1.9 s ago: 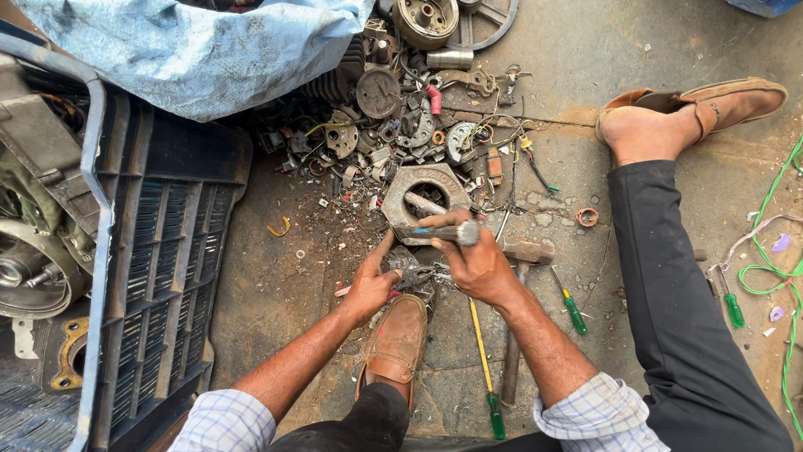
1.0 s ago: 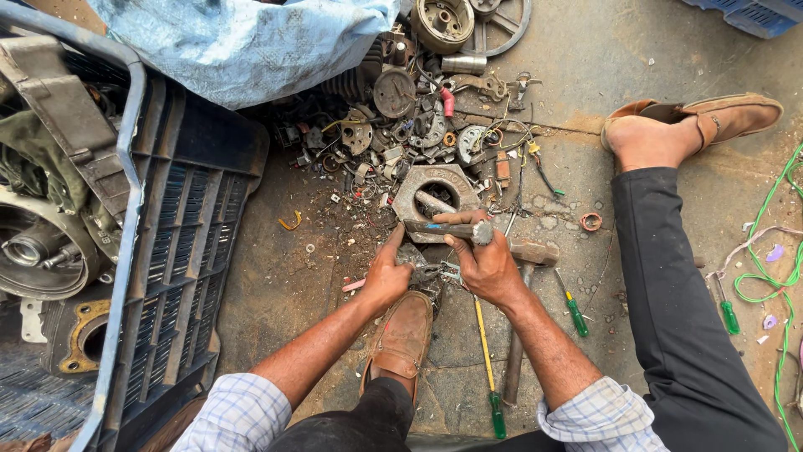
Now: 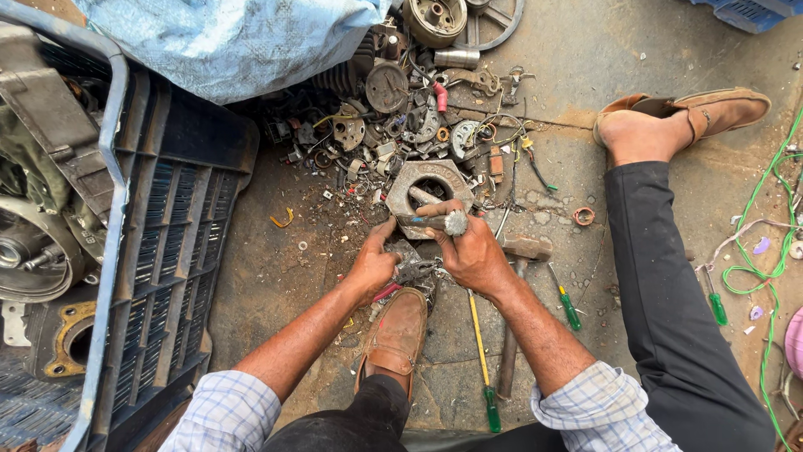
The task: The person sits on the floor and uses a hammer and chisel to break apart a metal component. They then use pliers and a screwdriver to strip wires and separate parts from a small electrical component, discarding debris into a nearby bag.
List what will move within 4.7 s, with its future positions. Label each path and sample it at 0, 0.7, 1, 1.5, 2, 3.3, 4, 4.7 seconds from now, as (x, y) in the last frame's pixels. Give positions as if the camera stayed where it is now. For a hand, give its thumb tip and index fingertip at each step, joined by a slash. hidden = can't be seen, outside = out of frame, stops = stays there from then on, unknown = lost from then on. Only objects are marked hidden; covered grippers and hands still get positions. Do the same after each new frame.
steel chisel with blue mark: (433, 221) (440, 212) (422, 216) (469, 226) (563, 349) outside outside outside
pink-handled pliers: (399, 281) (399, 281) (399, 281) (399, 281) (399, 281) (399, 281) (412, 279) (295, 272)
left hand: (400, 256)/(394, 216) (397, 250)/(396, 213) (397, 248)/(392, 214) (392, 246)/(399, 209) (403, 209)/(391, 195) (451, 164)/(465, 139) (408, 255)/(394, 247) (324, 223)/(318, 220)
right hand: (434, 226)/(423, 214) (442, 217)/(440, 204) (422, 223)/(418, 208) (472, 232)/(469, 220) (572, 364)/(575, 350) outside outside outside

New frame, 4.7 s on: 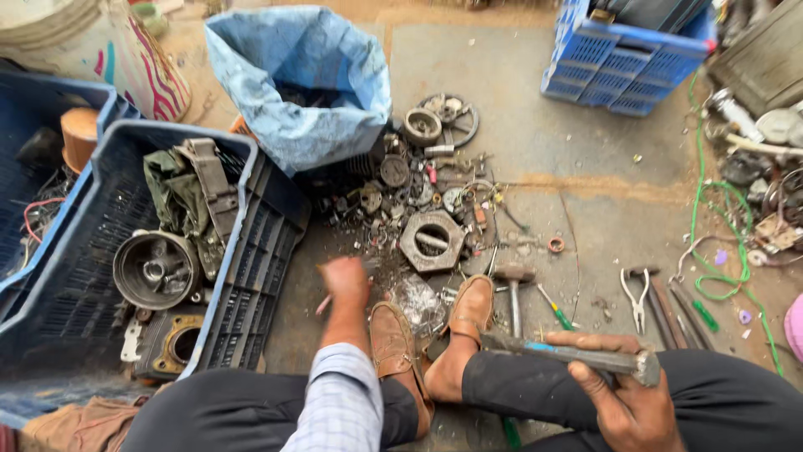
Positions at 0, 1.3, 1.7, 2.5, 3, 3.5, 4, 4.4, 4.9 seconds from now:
steel chisel with blue mark: (567, 355) (514, 330) (490, 317) (438, 233) (430, 229) (428, 233) (449, 230) stops
pink-handled pliers: (331, 296) (321, 283) stops
left hand: (352, 266)/(347, 267) (417, 254)/(409, 247) (412, 253)/(411, 244) (420, 262)/(415, 255) (421, 262)/(416, 255) (426, 257)/(420, 252) (414, 251)/(414, 247) (418, 255)/(419, 251) (416, 262)/(419, 254)
right hand: (577, 368)/(584, 345) (526, 341)/(527, 324) (495, 325)/(490, 315) (447, 233)/(446, 226) (438, 228)/(433, 223) (432, 235)/(429, 228) (460, 230)/(459, 222) (467, 235)/(470, 226) (460, 233)/(463, 222)

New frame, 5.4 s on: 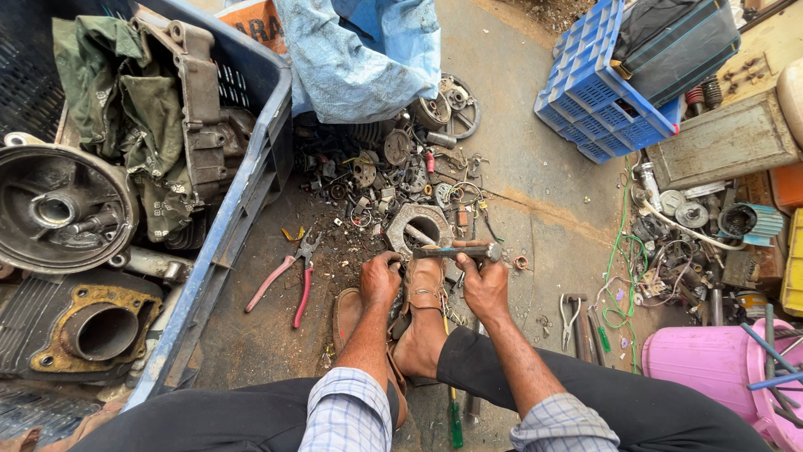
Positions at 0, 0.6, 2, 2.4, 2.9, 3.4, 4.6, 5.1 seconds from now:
steel chisel with blue mark: (457, 251) (443, 247) (478, 250) (494, 253) (458, 236) (464, 237) (457, 217) (455, 216)
small brass gear on shaft: (399, 260) (395, 263) (397, 256) (407, 242) (407, 243) (407, 246) (404, 241) (401, 242)
left hand: (398, 265)/(398, 258) (398, 264)/(395, 261) (407, 255)/(399, 253) (420, 241)/(409, 235) (415, 244)/(405, 237) (406, 248)/(402, 239) (408, 244)/(403, 242) (402, 245)/(397, 245)
right hand: (461, 254)/(461, 245) (452, 248)/(448, 241) (485, 254)/(491, 245) (501, 256)/(505, 250) (464, 241)/(465, 233) (470, 243)/(473, 234) (468, 217)/(466, 208) (463, 221)/(457, 211)

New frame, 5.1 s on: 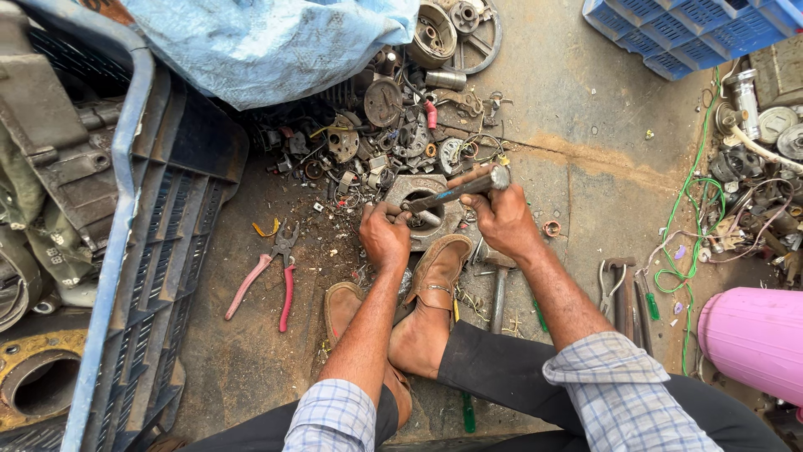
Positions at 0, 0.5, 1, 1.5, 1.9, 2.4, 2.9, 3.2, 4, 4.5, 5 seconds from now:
steel chisel with blue mark: (457, 191) (461, 210) (470, 215) (502, 223) (482, 254) (570, 237) (558, 266) (550, 307) (567, 314) stops
pink-handled pliers: (272, 271) (272, 271) (272, 271) (272, 271) (272, 271) (272, 271) (272, 271) (272, 271) (272, 271) (272, 271) (247, 266)
small brass gear on shaft: (401, 213) (407, 214) (412, 212) (392, 216) (390, 227) (384, 228) (382, 226) (381, 228) (477, 261) (506, 282) (499, 266)
left hand: (404, 217)/(397, 218) (410, 218)/(403, 199) (408, 217)/(407, 202) (397, 231)/(401, 220) (393, 235)/(383, 219) (393, 231)/(383, 212) (386, 235)/(379, 217) (386, 235)/(375, 220) (482, 261)/(479, 250) (296, 291)/(265, 262) (263, 296)/(234, 291)
right hand: (467, 196)/(459, 184) (473, 215)/(468, 205) (480, 220)/(484, 209) (514, 226)/(517, 215) (483, 253)/(483, 241) (563, 233)/(574, 219) (556, 280)/(567, 259) (536, 288)/(551, 273) (494, 264)/(480, 254) (517, 279)/(507, 276) (512, 260)/(503, 256)

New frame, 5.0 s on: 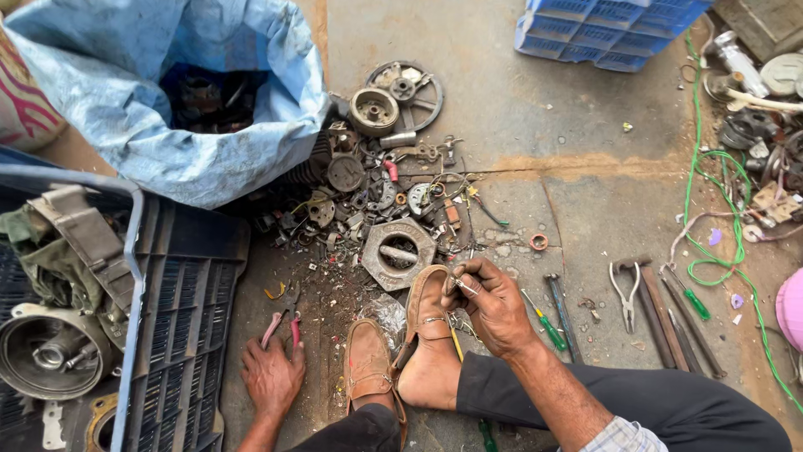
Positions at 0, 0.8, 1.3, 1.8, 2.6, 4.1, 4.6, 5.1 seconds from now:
pink-handled pliers: (284, 323) (294, 323) (330, 335) (378, 336) (386, 340) (390, 310) (378, 305) (379, 290)
heavy hammer with metal handle: (499, 309) (499, 309) (499, 309) (499, 309) (499, 309) (499, 309) (510, 309) (523, 307)
small brass gear on shaft: (454, 285) (449, 293) (436, 294) (417, 274) (412, 280) stops
left hand: (299, 346)/(277, 345) (304, 341)/(283, 335) (335, 360)/(338, 342) (381, 368)/(383, 347) (386, 371)/(394, 367) (391, 345)/(382, 333) (363, 318)/(360, 313) (368, 312)/(350, 302)
right hand: (464, 278)/(456, 276) (441, 286)/(431, 283) (428, 288)/(421, 286) (430, 277)/(425, 275) (419, 286)/(417, 277) (486, 277)/(495, 268) (507, 289)/(536, 289) (517, 310)/(530, 308)

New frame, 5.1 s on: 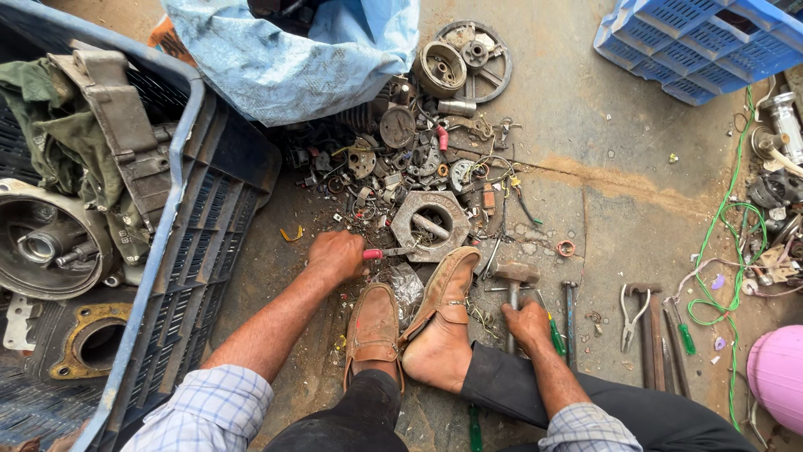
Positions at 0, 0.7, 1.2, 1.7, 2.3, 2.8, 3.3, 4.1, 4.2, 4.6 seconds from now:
pink-handled pliers: (380, 252) (386, 257) (379, 262) (376, 261) (374, 259) (374, 261) (362, 279) (354, 274) stops
heavy hammer with metal handle: (514, 301) (465, 256) (439, 232) (427, 235) (453, 223) (448, 236) (469, 212) (509, 240) stops
left hand: (365, 272)/(348, 258) (362, 277)/(358, 266) (355, 283)/(352, 275) (350, 279)/(345, 269) (350, 278)/(346, 270) (354, 286)/(348, 274) (356, 295)/(341, 289) (358, 291)/(355, 295) stops
right hand: (505, 302)/(516, 303) (474, 280)/(491, 274) (467, 255)/(470, 239) (453, 249)/(458, 245) (470, 230)/(474, 225) (457, 243)/(460, 237) (485, 222)/(494, 225) (442, 240)/(432, 235) (434, 238)/(427, 237) (431, 237)/(427, 235)

